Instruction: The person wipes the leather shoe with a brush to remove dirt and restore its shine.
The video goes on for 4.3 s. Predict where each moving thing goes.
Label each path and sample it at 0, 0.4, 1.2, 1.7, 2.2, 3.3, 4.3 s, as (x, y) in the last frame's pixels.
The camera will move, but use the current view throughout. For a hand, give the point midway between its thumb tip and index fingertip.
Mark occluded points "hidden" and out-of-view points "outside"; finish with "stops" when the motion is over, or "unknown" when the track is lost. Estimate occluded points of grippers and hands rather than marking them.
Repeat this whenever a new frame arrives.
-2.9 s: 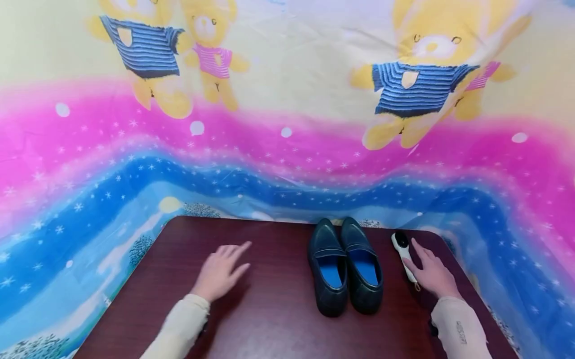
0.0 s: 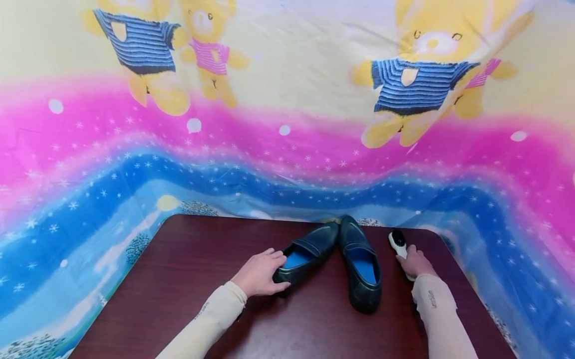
dark green leather loafer: (306, 253) (300, 252) (298, 250) (295, 248) (291, 249) (294, 241) (292, 244)
white shoe brush: (399, 246) (400, 247) (400, 247) (397, 227) (379, 212) (275, 237) (264, 244)
left hand: (289, 278) (281, 269) (279, 256) (274, 252) (267, 245) stops
right hand: (408, 256) (407, 254) (408, 256) (401, 238) (386, 225) (283, 246) (271, 254)

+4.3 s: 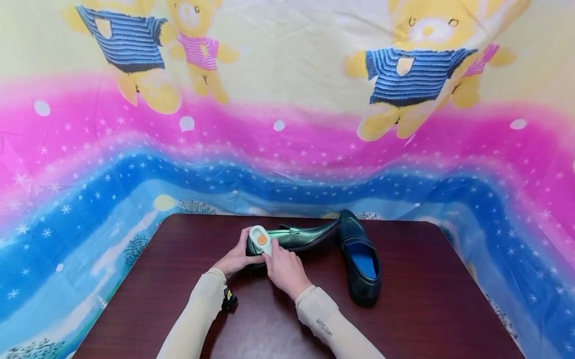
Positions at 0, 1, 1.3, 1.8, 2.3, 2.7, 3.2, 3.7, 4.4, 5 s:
white shoe brush: (262, 241) (260, 246) (259, 247) (289, 237) (259, 251) (291, 244) (275, 242) (261, 238) (258, 242) (290, 236)
right hand: (269, 251) (270, 256) (270, 258) (296, 250) (271, 262) (300, 257) (283, 253) (271, 248) (270, 254) (299, 250)

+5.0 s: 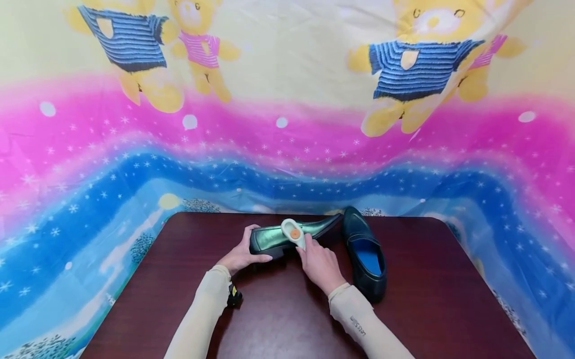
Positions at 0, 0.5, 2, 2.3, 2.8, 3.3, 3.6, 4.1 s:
white shoe brush: (295, 233) (265, 245) (305, 231) (310, 226) (290, 231) (293, 227) (318, 220) (293, 241)
right hand: (303, 247) (278, 256) (314, 245) (316, 241) (298, 243) (300, 241) (323, 235) (304, 252)

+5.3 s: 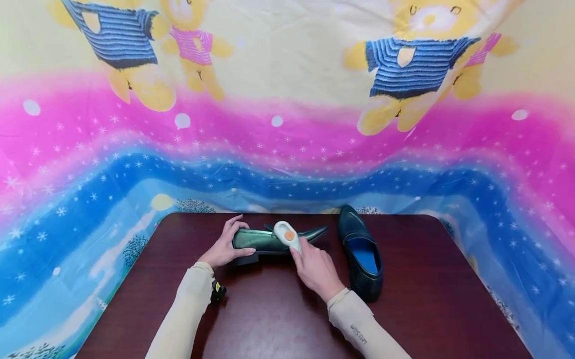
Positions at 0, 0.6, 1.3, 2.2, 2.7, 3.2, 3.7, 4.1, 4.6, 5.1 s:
white shoe brush: (288, 236) (320, 227) (310, 233) (292, 237) (324, 226) (302, 237) (329, 227) (300, 232) (328, 226) (306, 239)
left hand: (255, 242) (256, 242) (255, 241) (265, 235) stops
right hand: (299, 249) (328, 240) (319, 247) (303, 250) (331, 240) (312, 251) (335, 241) (311, 244) (337, 241) (318, 251)

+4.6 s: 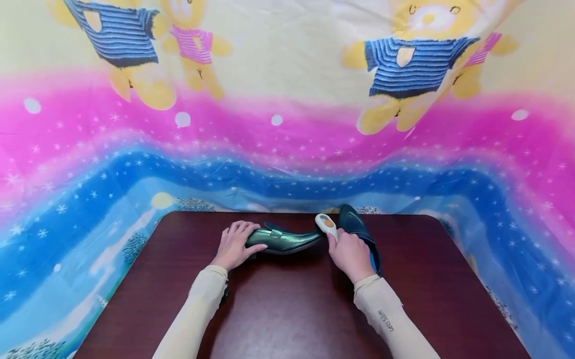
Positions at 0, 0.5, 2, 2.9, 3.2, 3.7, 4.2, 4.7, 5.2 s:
white shoe brush: (327, 225) (305, 238) (296, 238) (311, 230) (289, 231) (316, 229) (303, 230) (314, 233) (308, 229)
right hand: (336, 241) (317, 250) (303, 251) (317, 240) (291, 235) (317, 233) (306, 235) (314, 239) (310, 235)

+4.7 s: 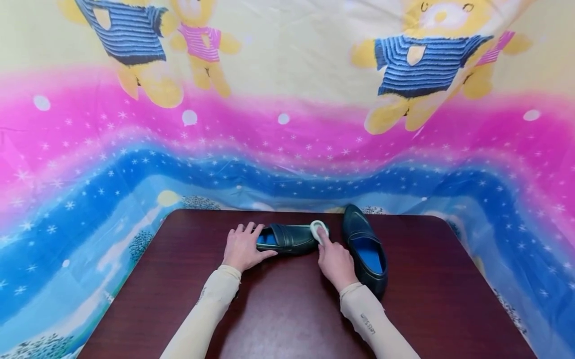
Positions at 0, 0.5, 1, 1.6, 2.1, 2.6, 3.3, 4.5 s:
white shoe brush: (320, 232) (314, 229) (301, 227) (318, 224) (329, 229) (320, 220) (318, 219) (294, 218)
right hand: (319, 239) (315, 235) (306, 230) (319, 230) (327, 236) (322, 225) (318, 224) (297, 219)

